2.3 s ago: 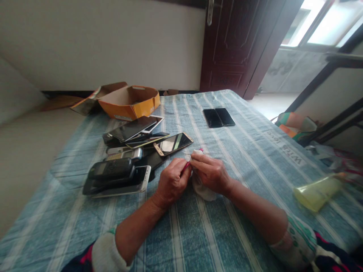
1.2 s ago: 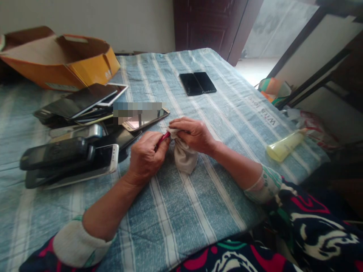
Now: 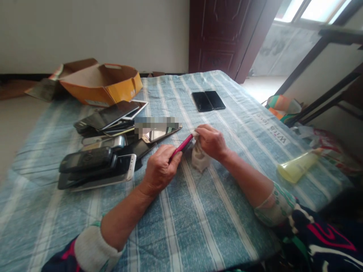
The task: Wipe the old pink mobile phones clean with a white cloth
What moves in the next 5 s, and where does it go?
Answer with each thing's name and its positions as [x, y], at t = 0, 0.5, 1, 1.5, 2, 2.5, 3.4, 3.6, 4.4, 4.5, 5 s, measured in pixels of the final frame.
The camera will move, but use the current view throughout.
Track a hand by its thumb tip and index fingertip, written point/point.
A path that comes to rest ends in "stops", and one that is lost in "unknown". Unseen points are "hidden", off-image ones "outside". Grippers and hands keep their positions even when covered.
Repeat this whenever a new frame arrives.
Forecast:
pink mobile phone: [182, 146] [181, 149] [180, 151] [179, 152] [179, 153] [183, 153] [179, 152] [176, 154] [181, 152] stops
white cloth: [200, 156] [191, 152] [190, 154] [191, 155] [189, 156] [195, 156] [192, 155] [186, 152] [196, 154] stops
left hand: [181, 153]/[181, 153] [181, 155]/[181, 155] [181, 156]/[182, 154] [180, 156]/[182, 155] [179, 156]/[181, 155] [183, 162]/[182, 158] [178, 158]/[177, 157] [177, 156]/[178, 156] [182, 161]/[181, 155] stops
right hand: [200, 134]/[194, 135] [193, 138]/[182, 137] [193, 143]/[180, 139] [195, 141]/[182, 139] [194, 144]/[181, 141] [201, 140]/[189, 136] [195, 142]/[182, 142] [190, 148]/[176, 148] [200, 143]/[188, 141] stops

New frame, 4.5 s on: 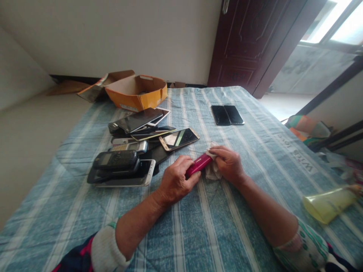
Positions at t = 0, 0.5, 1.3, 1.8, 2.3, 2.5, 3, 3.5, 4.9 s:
right hand: [217, 156]/[206, 153] [218, 156]/[208, 153] [219, 156]/[208, 153] [219, 156]/[208, 152] [222, 153]/[212, 148] [222, 153]/[213, 147] [220, 156]/[209, 153] stops

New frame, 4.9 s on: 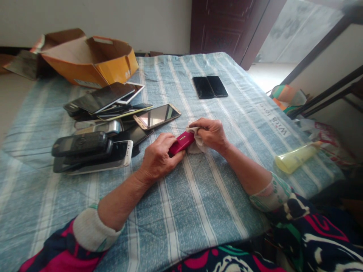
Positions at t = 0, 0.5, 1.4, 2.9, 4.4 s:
pink mobile phone: [182, 142] [182, 142] [181, 143] [177, 136] [178, 132]
left hand: [183, 151]/[181, 142] [183, 151]/[181, 142] [182, 152]/[181, 143] [174, 142]/[175, 143] [176, 129]/[180, 128]
right hand: [200, 130]/[188, 129] [200, 130]/[188, 130] [198, 132]/[187, 129] [195, 131]/[183, 125] [192, 125]/[187, 117]

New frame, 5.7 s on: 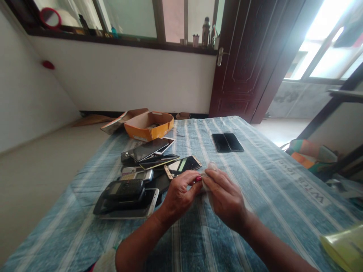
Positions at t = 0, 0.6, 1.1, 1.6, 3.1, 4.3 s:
white cloth: [207, 190] [215, 187] [204, 177] [212, 183] [219, 178] [206, 184]
left hand: [203, 181]/[206, 180] [202, 183]/[204, 185] [201, 183]/[204, 186] [202, 183]/[204, 187] [193, 177]/[197, 174] [198, 189]/[204, 183]
right hand: [212, 187]/[201, 179] [227, 173]/[214, 167] [208, 190]/[195, 180] [214, 183]/[203, 173] [224, 175]/[216, 174] [215, 182]/[203, 176]

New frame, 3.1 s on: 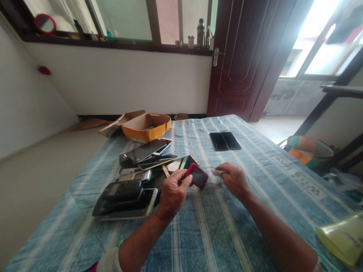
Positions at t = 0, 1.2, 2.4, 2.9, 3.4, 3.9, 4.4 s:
pink mobile phone: [196, 175] [196, 181] [195, 188] [190, 194] [194, 185] [194, 191] [194, 191]
white cloth: [217, 176] [204, 182] [210, 177] [198, 189] [205, 176] [201, 180] [200, 183]
left hand: [191, 176]/[194, 173] [196, 187]/[201, 181] [190, 200]/[195, 193] [191, 200]/[196, 195] [191, 197]/[193, 194] [192, 201]/[187, 195] [192, 201]/[184, 195]
right hand: [222, 173]/[214, 172] [213, 180]/[201, 174] [212, 177]/[205, 172] [201, 188]/[192, 192] [213, 176]/[202, 172] [207, 183]/[199, 182] [205, 186]/[201, 189]

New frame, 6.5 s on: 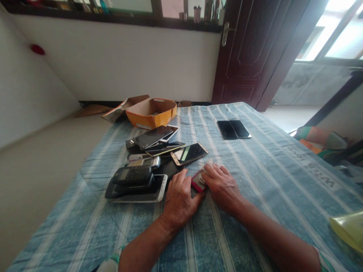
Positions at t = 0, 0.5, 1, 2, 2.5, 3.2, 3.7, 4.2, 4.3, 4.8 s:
pink mobile phone: [200, 181] [210, 168] [208, 170] [206, 175] [206, 174] [202, 178] [203, 177] [207, 169] stops
white cloth: [202, 176] [196, 176] [197, 184] [203, 178] [202, 178] [205, 173] [210, 178] [198, 177] [196, 183] [196, 183]
right hand: [207, 180]/[201, 176] [195, 184]/[190, 180] [200, 190]/[194, 187] [203, 193]/[195, 185] [204, 191]/[196, 184] [211, 175]/[203, 169] [217, 179]/[206, 174] [201, 184]/[194, 179] [199, 187]/[192, 181] [199, 188]/[192, 181]

